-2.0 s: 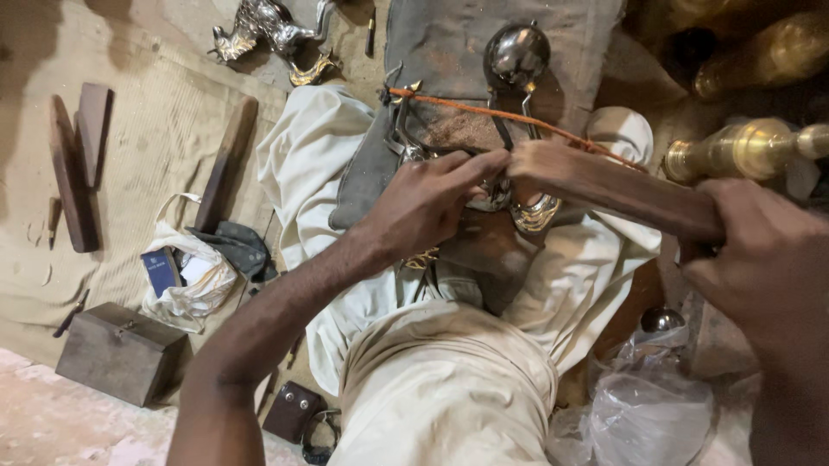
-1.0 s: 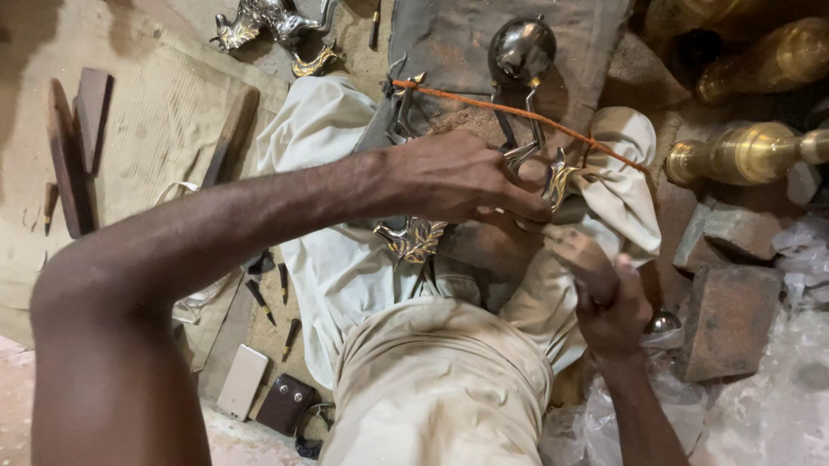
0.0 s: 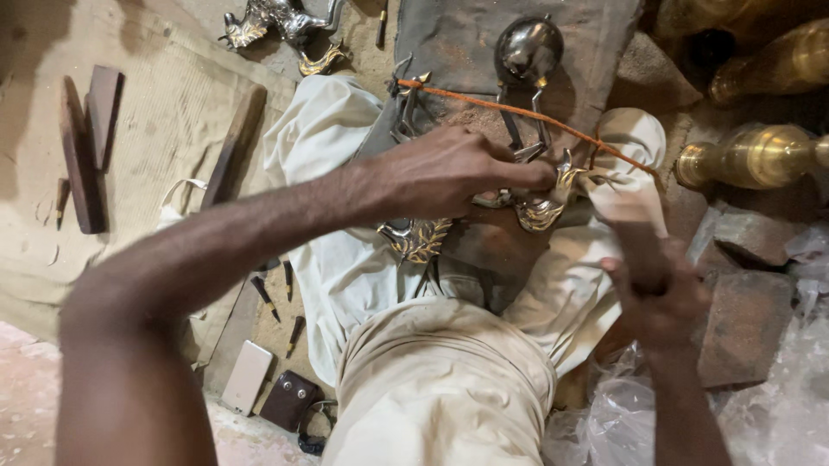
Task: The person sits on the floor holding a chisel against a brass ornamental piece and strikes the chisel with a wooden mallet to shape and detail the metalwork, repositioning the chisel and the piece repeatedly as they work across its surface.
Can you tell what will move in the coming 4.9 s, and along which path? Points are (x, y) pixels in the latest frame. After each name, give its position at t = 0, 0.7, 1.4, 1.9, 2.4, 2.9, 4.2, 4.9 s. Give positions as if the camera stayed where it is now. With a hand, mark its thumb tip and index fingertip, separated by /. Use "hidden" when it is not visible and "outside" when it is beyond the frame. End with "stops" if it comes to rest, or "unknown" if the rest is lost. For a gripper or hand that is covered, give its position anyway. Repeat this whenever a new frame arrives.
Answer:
long dark wooden mallet stick: (637, 243) (579, 154) (527, 190) (622, 185) (610, 221) (620, 269) (603, 211) (629, 263)
small metal chisel: (554, 183) hidden hidden hidden (525, 162) hidden (497, 113) (618, 183)
left hand: (505, 228)/(550, 185) (449, 189)/(462, 142) (445, 199)/(438, 179) (463, 188)/(506, 151) (504, 220)/(554, 183) (494, 226)/(547, 208) (484, 177)/(505, 95) (535, 223)/(609, 192)
right hand: (602, 259)/(647, 246) (662, 209)/(657, 128) (659, 210)/(636, 139) (664, 222)/(712, 170) (619, 257)/(663, 236) (584, 276)/(630, 252) (581, 253)/(619, 226) (584, 312)/(622, 296)

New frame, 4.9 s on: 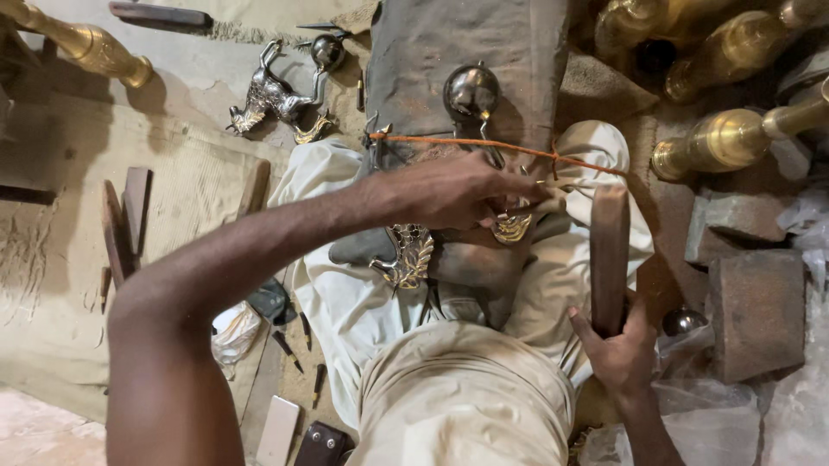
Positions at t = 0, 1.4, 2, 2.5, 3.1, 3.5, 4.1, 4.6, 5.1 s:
long dark wooden mallet stick: (609, 259) (666, 215) (526, 127) (481, 135) (499, 120) (578, 146) (603, 253) (607, 229) (589, 200)
small metal chisel: (554, 185) (515, 179) (423, 193) (413, 195) (423, 179) (451, 150) (503, 233) (496, 220) (482, 204)
left hand: (494, 232)/(549, 194) (478, 237)/(507, 194) (442, 216)/(430, 191) (438, 206)/(415, 190) (436, 211)/(419, 174) (445, 192)/(446, 151) (470, 242)/(502, 222) (478, 256)/(510, 221) (462, 251)/(486, 194)
right hand: (576, 312)/(610, 291) (645, 225)/(663, 203) (624, 146)/(594, 82) (614, 126)/(553, 69) (609, 132)/(580, 69) (644, 186)/(646, 132) (628, 253)/(665, 228) (620, 247)/(653, 235) (619, 232)/(659, 180)

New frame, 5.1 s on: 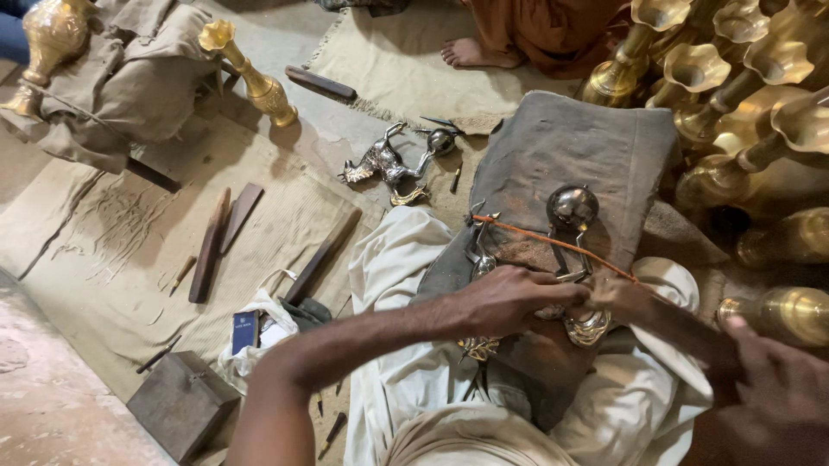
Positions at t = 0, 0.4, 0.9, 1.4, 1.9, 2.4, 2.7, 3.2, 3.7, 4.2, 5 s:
long dark wooden mallet stick: (671, 326) (644, 283) (595, 256) (587, 274) (565, 265) (578, 260) (634, 275) (675, 361) (662, 361) (662, 322) (570, 289)
small metal chisel: (580, 300) (545, 274) (508, 275) hidden hidden hidden (501, 259) (603, 317) (597, 324) hidden hidden
left hand: (550, 336)/(588, 293) (535, 325)/(548, 265) (526, 298)/(515, 279) (520, 297)/(507, 280) (519, 298)/(499, 276) (519, 296)/(505, 269) (519, 286)/(510, 250) (553, 322)/(603, 321) (566, 338)/(593, 322) (548, 329)/(582, 296) (514, 308)/(508, 292)
right hand: (697, 365)/(745, 327) (741, 339)/(735, 274) (705, 306)/(676, 239) (684, 310)/(645, 251) (689, 264)/(668, 231) (681, 266)/(672, 233) (721, 335)/(737, 300) (659, 391)/(706, 385) (666, 382)/(699, 376) (697, 338)/(716, 327) (670, 315)/(666, 280)

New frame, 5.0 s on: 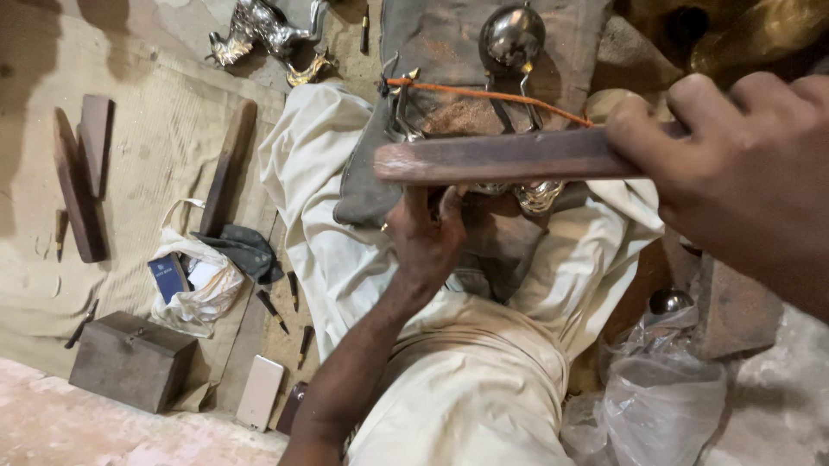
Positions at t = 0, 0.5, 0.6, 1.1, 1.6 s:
long dark wooden mallet stick: (518, 157) (492, 170) (439, 193) (450, 173) (482, 158)
left hand: (454, 193)/(442, 176) (448, 200)/(434, 190) (450, 202)/(430, 189) (447, 203)/(444, 192) (448, 190)/(441, 174)
right hand: (642, 166)/(642, 120) (629, 132)/(600, 96) (606, 147)/(589, 100) (619, 153)/(607, 100) (646, 159)/(623, 107)

